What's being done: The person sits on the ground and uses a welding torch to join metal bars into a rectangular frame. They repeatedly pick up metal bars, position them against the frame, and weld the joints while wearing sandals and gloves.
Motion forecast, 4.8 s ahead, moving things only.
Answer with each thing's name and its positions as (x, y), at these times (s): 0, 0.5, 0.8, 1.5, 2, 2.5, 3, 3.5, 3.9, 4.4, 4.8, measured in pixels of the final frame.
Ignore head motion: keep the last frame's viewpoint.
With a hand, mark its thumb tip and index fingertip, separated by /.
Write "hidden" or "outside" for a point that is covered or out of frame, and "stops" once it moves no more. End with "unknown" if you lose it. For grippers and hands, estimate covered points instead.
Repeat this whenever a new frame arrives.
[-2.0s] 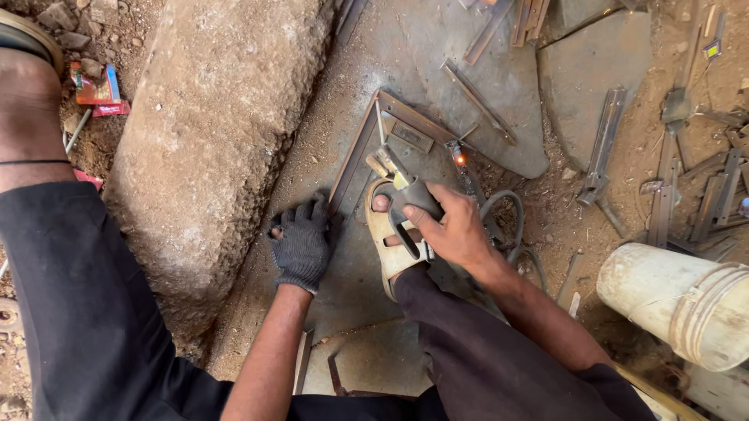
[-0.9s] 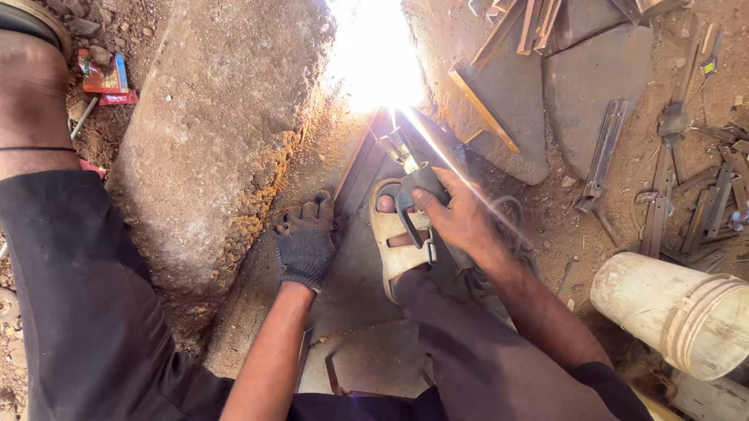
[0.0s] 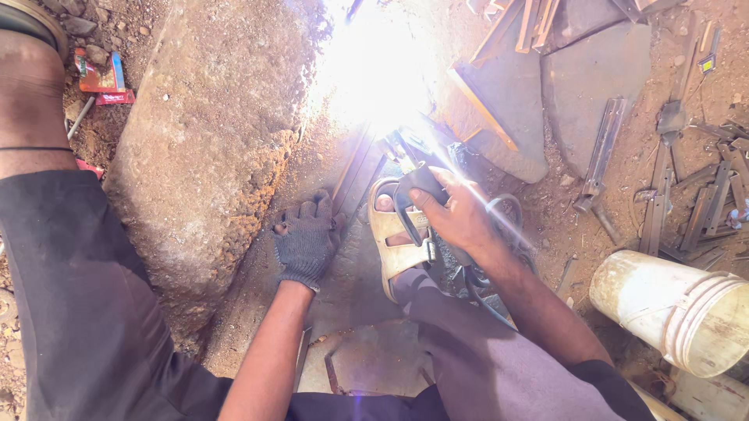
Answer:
welding electrode holder: (420, 182) (421, 182) (418, 180) (423, 180) (423, 183) (445, 181) (426, 182) (426, 182) (425, 183) (426, 183) (504, 182)
right hand: (414, 193)/(420, 172) (415, 192)/(426, 167) (413, 194)/(422, 172) (416, 189)/(421, 166) (416, 192)/(427, 169) (438, 193)/(446, 169) (422, 192)/(429, 171) (419, 190)/(425, 168) (421, 194)/(428, 173) (419, 192)/(430, 167) (496, 197)/(516, 181)

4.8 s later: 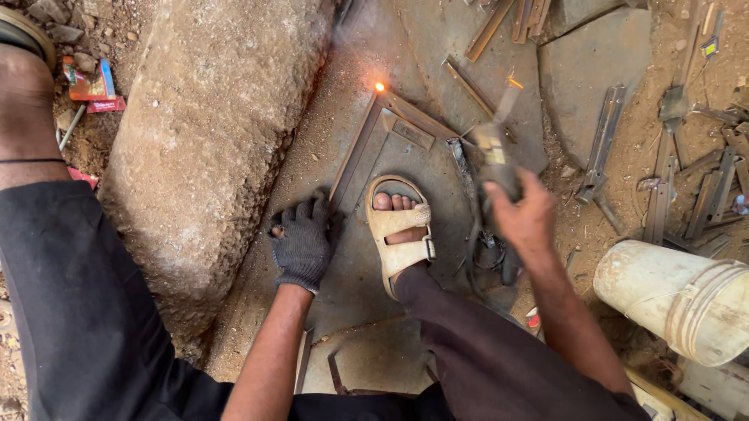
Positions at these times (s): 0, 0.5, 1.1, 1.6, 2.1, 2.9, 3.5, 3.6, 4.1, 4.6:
welding electrode holder: (500, 173) (564, 221) (530, 186) (530, 186) (530, 186) (530, 186) (538, 191) (533, 191) (498, 178) (434, 204)
metal try square: (408, 131) (408, 131) (408, 131) (400, 127) (400, 124) (404, 159) stops
left hand: (337, 218)/(320, 190) (333, 231)/(299, 200) (333, 245)/(308, 213) (326, 242)/(316, 223) (324, 241)/(316, 228) (331, 238)/(323, 224) (330, 237)/(321, 223) (330, 239)/(321, 225) (327, 243)/(319, 230) (326, 244)/(316, 230)
right hand: (491, 188)/(511, 171) (558, 207)/(575, 219) (430, 138)/(445, 123) (402, 142)/(421, 105) (402, 141)/(420, 105) (455, 163)/(474, 153) (529, 181)/(527, 186) (530, 178)/(531, 182) (507, 217)/(516, 182) (444, 226)/(451, 194)

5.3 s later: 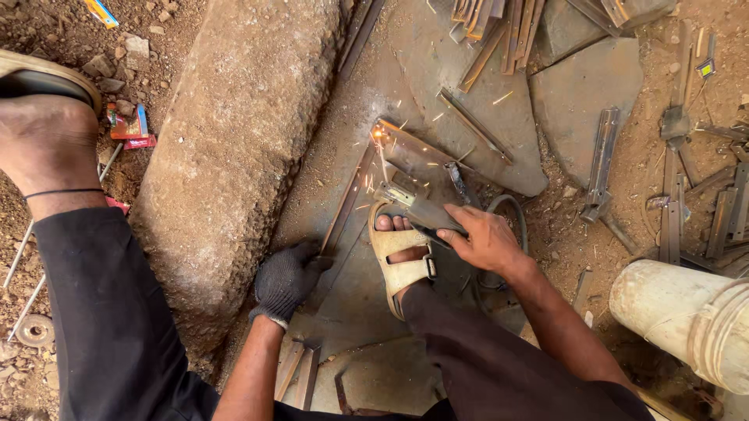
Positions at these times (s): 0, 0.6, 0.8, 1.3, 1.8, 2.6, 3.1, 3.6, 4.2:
welding electrode holder: (431, 214) (431, 212) (432, 209) (434, 208) (436, 210) (435, 207) (434, 207) (488, 198) (555, 238)
right hand: (440, 234)/(443, 204) (443, 231)/(442, 208) (443, 228)/(444, 201) (446, 223)/(448, 201) (450, 230)/(457, 205) (444, 225)/(448, 201) (444, 224)/(448, 200) (493, 222)/(505, 201) (543, 244)/(566, 237)

